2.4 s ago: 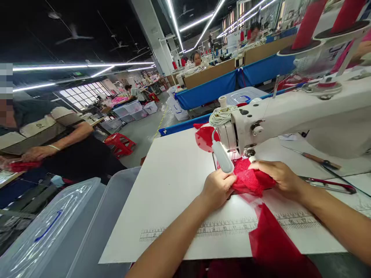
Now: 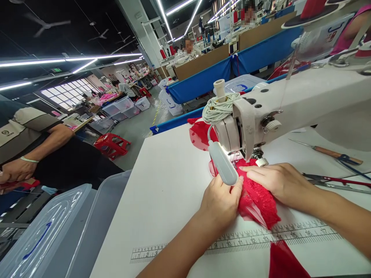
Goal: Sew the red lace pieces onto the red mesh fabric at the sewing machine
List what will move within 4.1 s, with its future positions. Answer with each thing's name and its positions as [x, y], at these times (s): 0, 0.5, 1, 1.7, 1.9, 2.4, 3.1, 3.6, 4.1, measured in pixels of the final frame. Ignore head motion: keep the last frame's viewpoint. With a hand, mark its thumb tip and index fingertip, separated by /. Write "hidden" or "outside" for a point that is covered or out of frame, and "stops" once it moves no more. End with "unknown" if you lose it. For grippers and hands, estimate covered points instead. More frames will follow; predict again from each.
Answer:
red lace piece on mesh backing: [255, 197] [254, 196] [254, 196] [251, 193] [251, 193] [255, 195] [256, 195] [257, 199] [253, 175]
left hand: [235, 190]/[240, 178] [239, 192]/[240, 176] [233, 192]/[240, 180] [232, 189]/[240, 176] [237, 191]/[239, 175] [240, 201]/[244, 188] [275, 240]/[244, 184] [236, 193]/[244, 197] [232, 174]/[231, 177]

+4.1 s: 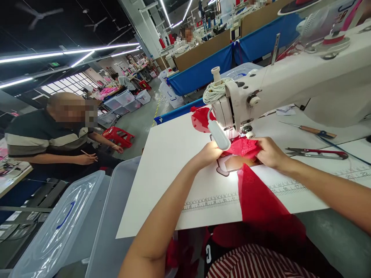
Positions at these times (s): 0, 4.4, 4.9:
red lace piece on mesh backing: [243, 149] [244, 163] [245, 159]
left hand: [227, 149]/[226, 151] [257, 187]/[237, 156] [257, 182]/[236, 154]

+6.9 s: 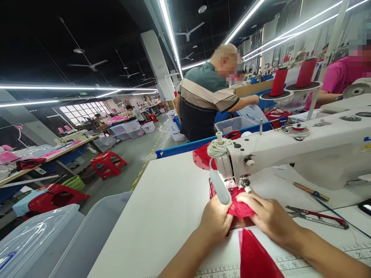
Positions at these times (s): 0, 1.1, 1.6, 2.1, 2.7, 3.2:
red lace piece on mesh backing: [240, 204] [239, 199] [240, 198] [241, 196] [242, 197] [245, 206]
left hand: [229, 208]/[228, 215] [226, 203]/[234, 206] [236, 205]/[236, 208] [232, 197]/[230, 205] [244, 206]/[236, 205] [235, 210]/[239, 212]
right hand: [255, 205]/[238, 199] [246, 200]/[242, 202] [244, 202]/[241, 203] [263, 193]/[253, 193] [256, 191]/[255, 194] [254, 202]/[247, 198]

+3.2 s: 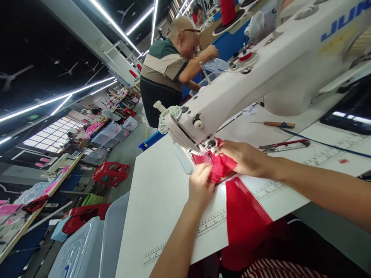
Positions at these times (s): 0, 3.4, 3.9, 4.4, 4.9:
red lace piece on mesh backing: [219, 165] [217, 164] [213, 158] [211, 159] [214, 162]
left hand: [212, 172]/[217, 172] [205, 176]/[212, 182] [210, 172]/[213, 171] [208, 171]/[216, 174] [212, 175]/[217, 180]

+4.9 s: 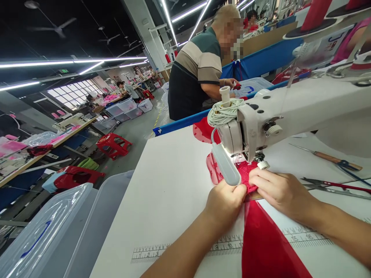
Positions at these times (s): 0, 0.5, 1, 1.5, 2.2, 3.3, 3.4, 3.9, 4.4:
red lace piece on mesh backing: [245, 175] [245, 177] [245, 175] [243, 173] [241, 170] [213, 161] stops
triangular red mesh piece: [267, 246] [267, 246] [270, 244] [270, 242] [269, 240] [269, 237] stops
left hand: [240, 189]/[243, 196] [279, 234]/[251, 196] [286, 236]/[249, 189] [275, 220]/[246, 182] [286, 234]/[251, 182] [275, 216]/[246, 177] [275, 218]/[248, 177] [278, 220]/[246, 177] [269, 212]/[244, 176]
right hand: [261, 180]/[253, 187] [262, 181]/[261, 192] [261, 179]/[260, 190] [258, 174]/[260, 185] [259, 185]/[248, 190] [255, 178]/[243, 177] [255, 181]/[244, 180] [254, 180]/[246, 182] [255, 178]/[242, 176]

